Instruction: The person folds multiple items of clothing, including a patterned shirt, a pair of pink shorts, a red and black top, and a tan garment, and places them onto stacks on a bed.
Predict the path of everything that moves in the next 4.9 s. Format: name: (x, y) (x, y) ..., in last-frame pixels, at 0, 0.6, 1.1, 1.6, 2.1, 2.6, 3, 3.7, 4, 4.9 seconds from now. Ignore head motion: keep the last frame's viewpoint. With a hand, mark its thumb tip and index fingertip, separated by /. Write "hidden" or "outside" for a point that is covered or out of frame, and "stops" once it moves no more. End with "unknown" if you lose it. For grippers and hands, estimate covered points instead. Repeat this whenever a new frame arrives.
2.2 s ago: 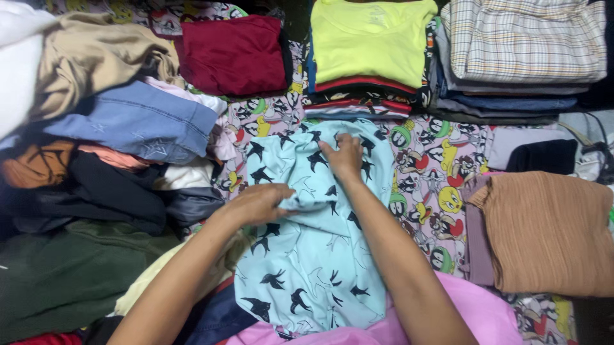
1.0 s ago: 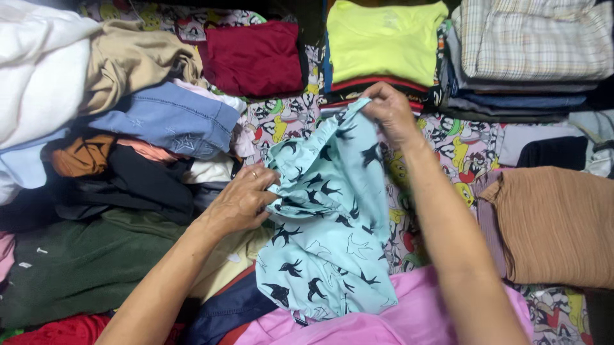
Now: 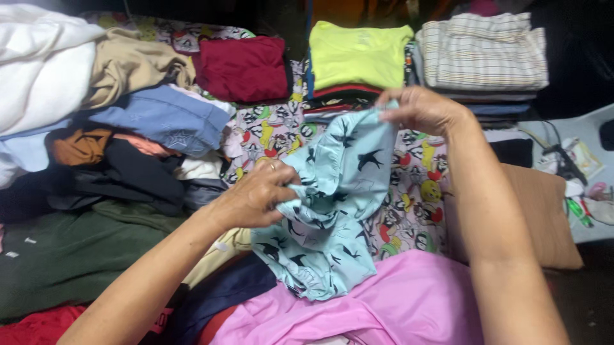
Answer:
light blue bird-print shirt: (328, 206) (329, 232) (330, 240) (334, 242) (339, 235) (340, 234) (340, 235) (341, 222) (345, 220) (344, 218)
left hand: (284, 212)/(295, 201) (324, 236)/(335, 224) (328, 228)/(329, 218) (332, 209)/(337, 194) (341, 205)/(338, 186) (338, 239)/(341, 214) (349, 189)/(344, 169) (305, 193)/(316, 182) (327, 211)/(323, 200) (298, 154)/(290, 140)
right hand: (381, 117)/(378, 112) (357, 178)/(344, 173) (348, 192)/(342, 188) (359, 200)/(348, 184) (363, 191)/(355, 178) (384, 204)/(375, 200) (381, 207)/(373, 205) (413, 178)/(406, 173) (419, 186)/(413, 180) (406, 174)/(413, 127)

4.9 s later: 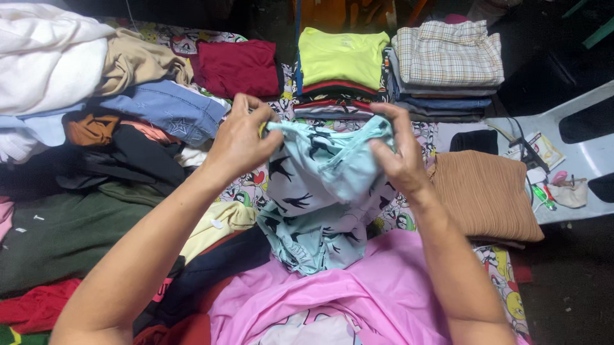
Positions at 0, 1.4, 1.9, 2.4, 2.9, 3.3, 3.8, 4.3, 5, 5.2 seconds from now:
light blue bird-print shirt: (321, 187) (381, 70) (359, 76) (323, 181) (315, 181) (317, 189) (323, 185) (319, 178) stops
left hand: (280, 132)/(274, 122) (301, 141)/(297, 123) (227, 98)/(240, 71) (253, 202)/(260, 186) (257, 148)/(235, 140) (256, 144)/(242, 143) (254, 141)/(242, 144) (308, 168)/(302, 153) (269, 160)/(255, 155) (283, 150)/(276, 139)
right hand: (371, 147)/(375, 107) outside (480, 61)/(467, 55) (394, 196)/(430, 178) (379, 152)/(400, 158) (401, 150)/(402, 157) (403, 144)/(407, 151) (390, 156)/(407, 146) (396, 160)/(405, 156) (389, 169)/(413, 160)

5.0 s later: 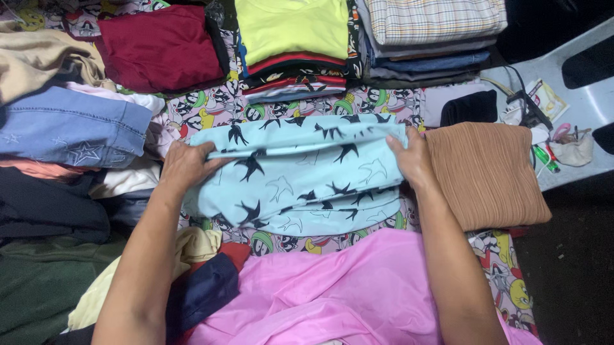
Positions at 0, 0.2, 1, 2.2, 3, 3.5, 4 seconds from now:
light blue bird-print shirt: (299, 172) (298, 174) (297, 173) (261, 176) (218, 163) (222, 171) (219, 171)
left hand: (227, 161)/(209, 156) (243, 147)/(231, 134) (340, 209)/(330, 180) (290, 180)/(274, 145) (156, 157)/(197, 147) (178, 174)/(180, 182) (183, 182)/(176, 186)
right hand: (387, 139)/(397, 131) (379, 149)/(406, 134) (374, 164)/(384, 148) (314, 163)/(320, 144) (224, 161)/(225, 133) (249, 143)/(262, 120) (202, 101)/(210, 96)

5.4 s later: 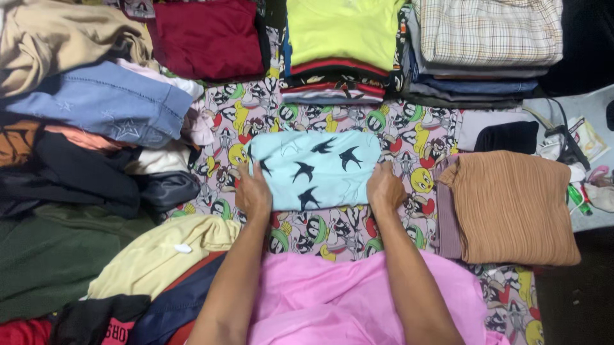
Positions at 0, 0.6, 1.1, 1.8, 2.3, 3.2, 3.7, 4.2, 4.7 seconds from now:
light blue bird-print shirt: (315, 170) (325, 155) (341, 13) stops
pink satin shorts: outside outside outside outside outside outside (54, 247) (334, 183) (355, 217)
left hand: (256, 161)/(248, 168) (275, 122)/(294, 126) outside (308, 51)/(301, 32) (186, 159)/(176, 143) outside (191, 231)/(136, 185) (303, 159)/(318, 154) (320, 184)/(353, 163)
right hand: (378, 166)/(383, 169) (388, 130)/(376, 146) (411, 17)/(410, 36) (350, 69)/(359, 42) (227, 155)/(227, 144) (75, 280)/(48, 240) (186, 194)/(190, 155) (420, 154)/(363, 132) (382, 188)/(358, 165)

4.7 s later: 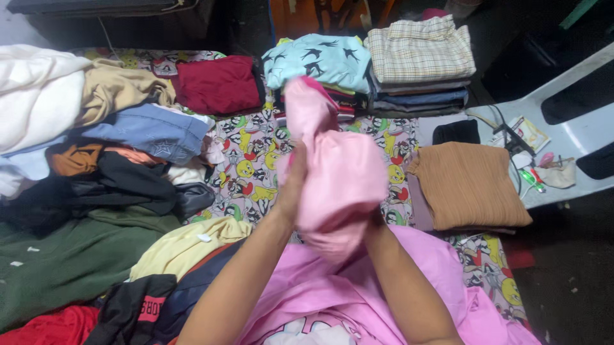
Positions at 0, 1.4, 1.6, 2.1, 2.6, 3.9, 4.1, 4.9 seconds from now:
pink satin shorts: (331, 177) (301, 205) (309, 189) (294, 199) (325, 149) (298, 193) (312, 172) (332, 198)
left hand: (301, 144)/(327, 143) (318, 181)/(289, 145) (300, 181)/(309, 161) (284, 154)/(300, 145) (272, 174)/(264, 164) (269, 150)/(295, 148) (254, 138)/(267, 128) (288, 210)/(293, 203)
right hand: (348, 156)/(332, 148) (341, 154)/(323, 150) (355, 148)/(332, 145) (315, 192)/(313, 172) (373, 137)/(364, 126) (330, 162)/(323, 154) (385, 134)/(384, 123) (382, 114)/(361, 119)

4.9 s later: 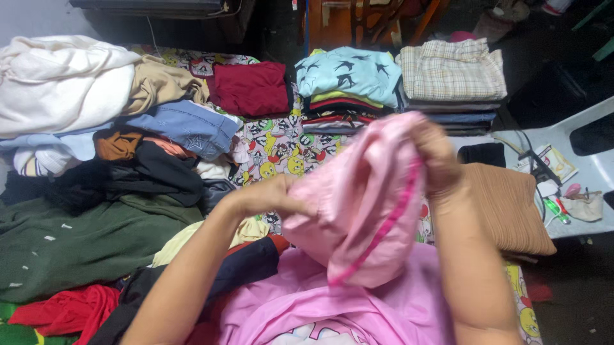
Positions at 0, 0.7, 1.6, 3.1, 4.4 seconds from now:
pink satin shorts: (360, 203) (328, 162) (338, 157) (322, 198) (243, 71)
left hand: (312, 211)/(316, 205) (239, 138)/(225, 128) (329, 131)/(324, 124) (305, 214)/(310, 209) (217, 68)/(220, 59)
right hand: (415, 125)/(393, 129) (411, 139)/(419, 135) (367, 143)/(376, 106) (363, 202)/(356, 193) (268, 65)/(261, 52)

